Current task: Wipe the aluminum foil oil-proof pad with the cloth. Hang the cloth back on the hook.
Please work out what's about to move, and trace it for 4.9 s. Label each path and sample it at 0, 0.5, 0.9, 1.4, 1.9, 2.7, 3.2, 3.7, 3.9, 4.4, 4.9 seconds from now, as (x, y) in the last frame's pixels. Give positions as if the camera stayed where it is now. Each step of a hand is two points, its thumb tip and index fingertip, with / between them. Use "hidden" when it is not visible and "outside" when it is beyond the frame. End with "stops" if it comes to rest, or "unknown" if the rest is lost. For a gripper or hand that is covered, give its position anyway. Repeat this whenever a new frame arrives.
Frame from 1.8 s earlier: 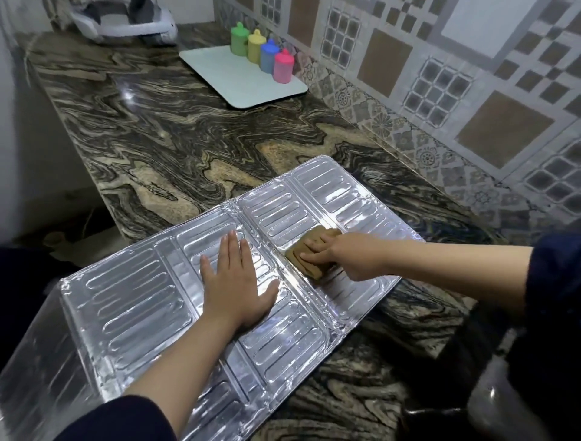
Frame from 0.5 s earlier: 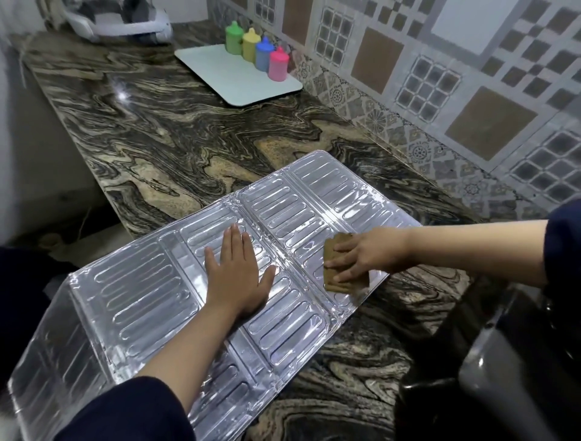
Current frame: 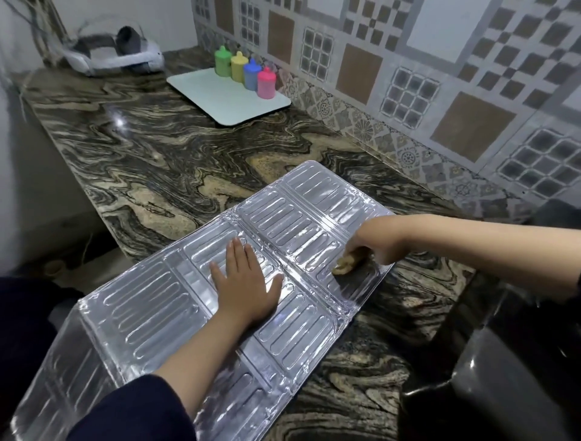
folding aluminum foil oil-proof pad: (207, 309) (253, 286) (255, 291) (256, 289) (284, 254) (330, 310) stops
brown cloth: (350, 262) (340, 278) (366, 299) (388, 282) (383, 238) (400, 222) (572, 205) outside outside outside outside
left hand: (280, 270)/(244, 243) (314, 255)/(281, 226) (315, 256)/(281, 228) (317, 253)/(284, 226) (345, 229)/(313, 206) (359, 225)/(373, 214) outside/(559, 163) outside outside outside outside
right hand: (376, 252)/(347, 257) (365, 282)/(341, 271) (372, 301)/(370, 289) (415, 271)/(393, 291) (405, 230)/(372, 237) (416, 199)/(392, 199) outside outside unknown

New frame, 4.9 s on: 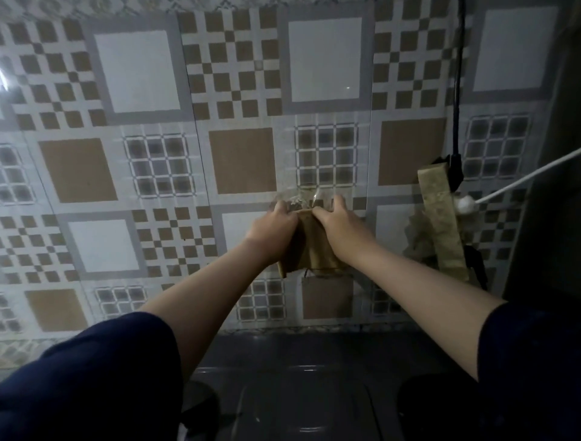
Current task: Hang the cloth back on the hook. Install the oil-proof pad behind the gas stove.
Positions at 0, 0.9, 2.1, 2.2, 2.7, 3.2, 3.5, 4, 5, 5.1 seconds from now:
brown cloth: (309, 244) (293, 254) hidden hidden hidden hidden hidden hidden (273, 237) (273, 237)
left hand: (295, 234)/(295, 220) (277, 254)/(263, 231) unknown
right hand: (317, 222)/(316, 217) (306, 240)/(311, 235) outside outside outside outside outside outside (19, 261)/(25, 257) (39, 255)/(40, 253)

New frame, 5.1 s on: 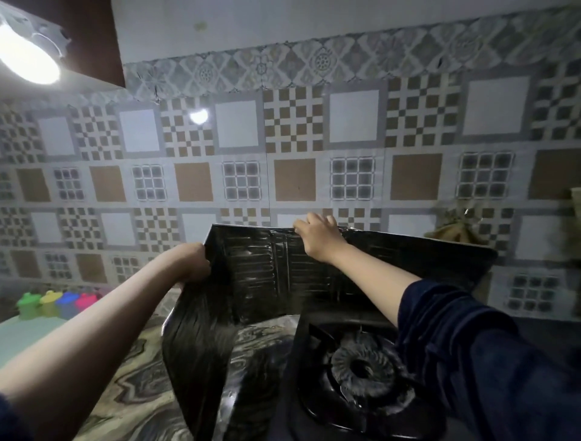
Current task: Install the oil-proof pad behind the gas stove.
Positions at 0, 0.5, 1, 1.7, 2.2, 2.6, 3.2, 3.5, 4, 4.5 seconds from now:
folding aluminum foil oil-proof pad: (283, 275) (313, 261) (322, 268) (327, 266) (330, 263) (341, 261) (340, 263) (343, 265) (350, 261) (340, 264)
left hand: (205, 263)/(198, 265) (244, 247)/(242, 253) (260, 262)/(259, 264) (272, 260)/(273, 264) (269, 262)/(268, 263) (280, 251)/(274, 251) (285, 259)/(280, 265) (284, 262)/(278, 266) (297, 249)/(292, 248) (282, 258)/(278, 257)
right hand: (306, 230)/(300, 230) (334, 216)/(327, 216) (347, 231)/(339, 234) (350, 224)/(346, 230) (361, 223)/(376, 218) (395, 211)/(400, 217) (407, 222)/(404, 225) (406, 226)/(403, 228) (422, 242)/(428, 231) (401, 241)/(405, 232)

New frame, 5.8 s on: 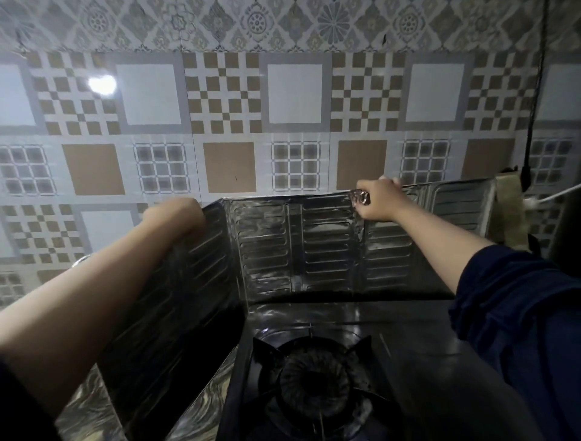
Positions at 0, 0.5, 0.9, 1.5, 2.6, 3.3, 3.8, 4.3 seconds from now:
folding aluminum foil oil-proof pad: (296, 250) (302, 252) (293, 259) (288, 274) (300, 269) (304, 270) (299, 272) (315, 265)
left hand: (193, 224)/(189, 225) (213, 224)/(212, 223) (215, 243)/(211, 242) (222, 270)/(217, 269) (230, 264)/(232, 272) (253, 242)/(236, 258) (237, 245)/(214, 255) (195, 285)/(191, 297)
right hand: (355, 204)/(358, 201) (368, 219)/(372, 212) (359, 228)/(361, 220) (348, 250)/(346, 247) (361, 226)/(347, 223) (349, 249)/(344, 232) (311, 246)/(309, 224) (231, 237)/(244, 248)

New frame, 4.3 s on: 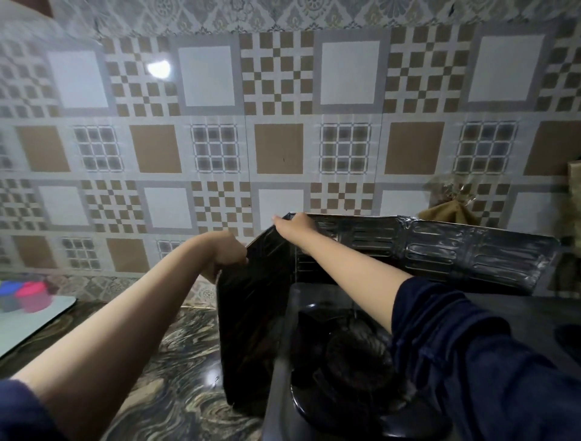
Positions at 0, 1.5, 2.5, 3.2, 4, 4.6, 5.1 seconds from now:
folding aluminum foil oil-proof pad: (359, 247) (312, 265) (280, 288) (296, 296) (310, 291) (311, 293) (312, 295)
left hand: (244, 258)/(241, 269) (301, 273)/(278, 294) (272, 325)/(274, 306) (272, 324)/(282, 306) (290, 267)/(288, 266) (287, 270)/(299, 273) (289, 270)/(288, 275)
right hand: (275, 217)/(286, 228) (263, 237)/(261, 239) (277, 269)/(281, 245) (284, 264)/(279, 240) (293, 246)/(293, 232) (292, 240)/(289, 232) (292, 240)/(283, 232)

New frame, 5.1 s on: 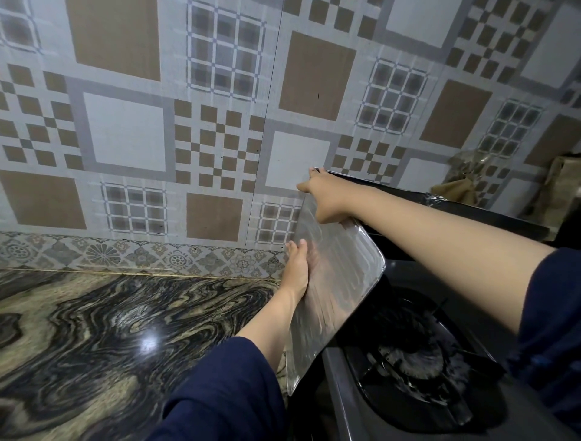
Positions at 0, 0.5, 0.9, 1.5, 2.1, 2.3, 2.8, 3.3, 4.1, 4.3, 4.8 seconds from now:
folding aluminum foil oil-proof pad: (334, 268) (328, 262) (320, 259) (311, 253) (332, 261) (331, 261) (328, 265) (330, 271) stops
left hand: (302, 237)/(289, 241) (287, 242)/(300, 251) (286, 240)/(290, 245) (281, 229)/(281, 232) (315, 232)/(312, 239) (318, 235)/(313, 241) (306, 232)/(302, 234) (299, 220)/(291, 217) (299, 220)/(298, 215) (303, 219)/(300, 219) (299, 205)/(300, 203)
right hand: (330, 205)/(307, 192) (321, 208)/(312, 186) (302, 203)/(308, 176) (291, 206)/(305, 184) (327, 221)/(325, 185) (318, 193)/(323, 187) (307, 193)/(310, 186) (314, 198)/(305, 181) (307, 198)/(307, 180) (314, 192)/(306, 182) (309, 182)/(294, 167)

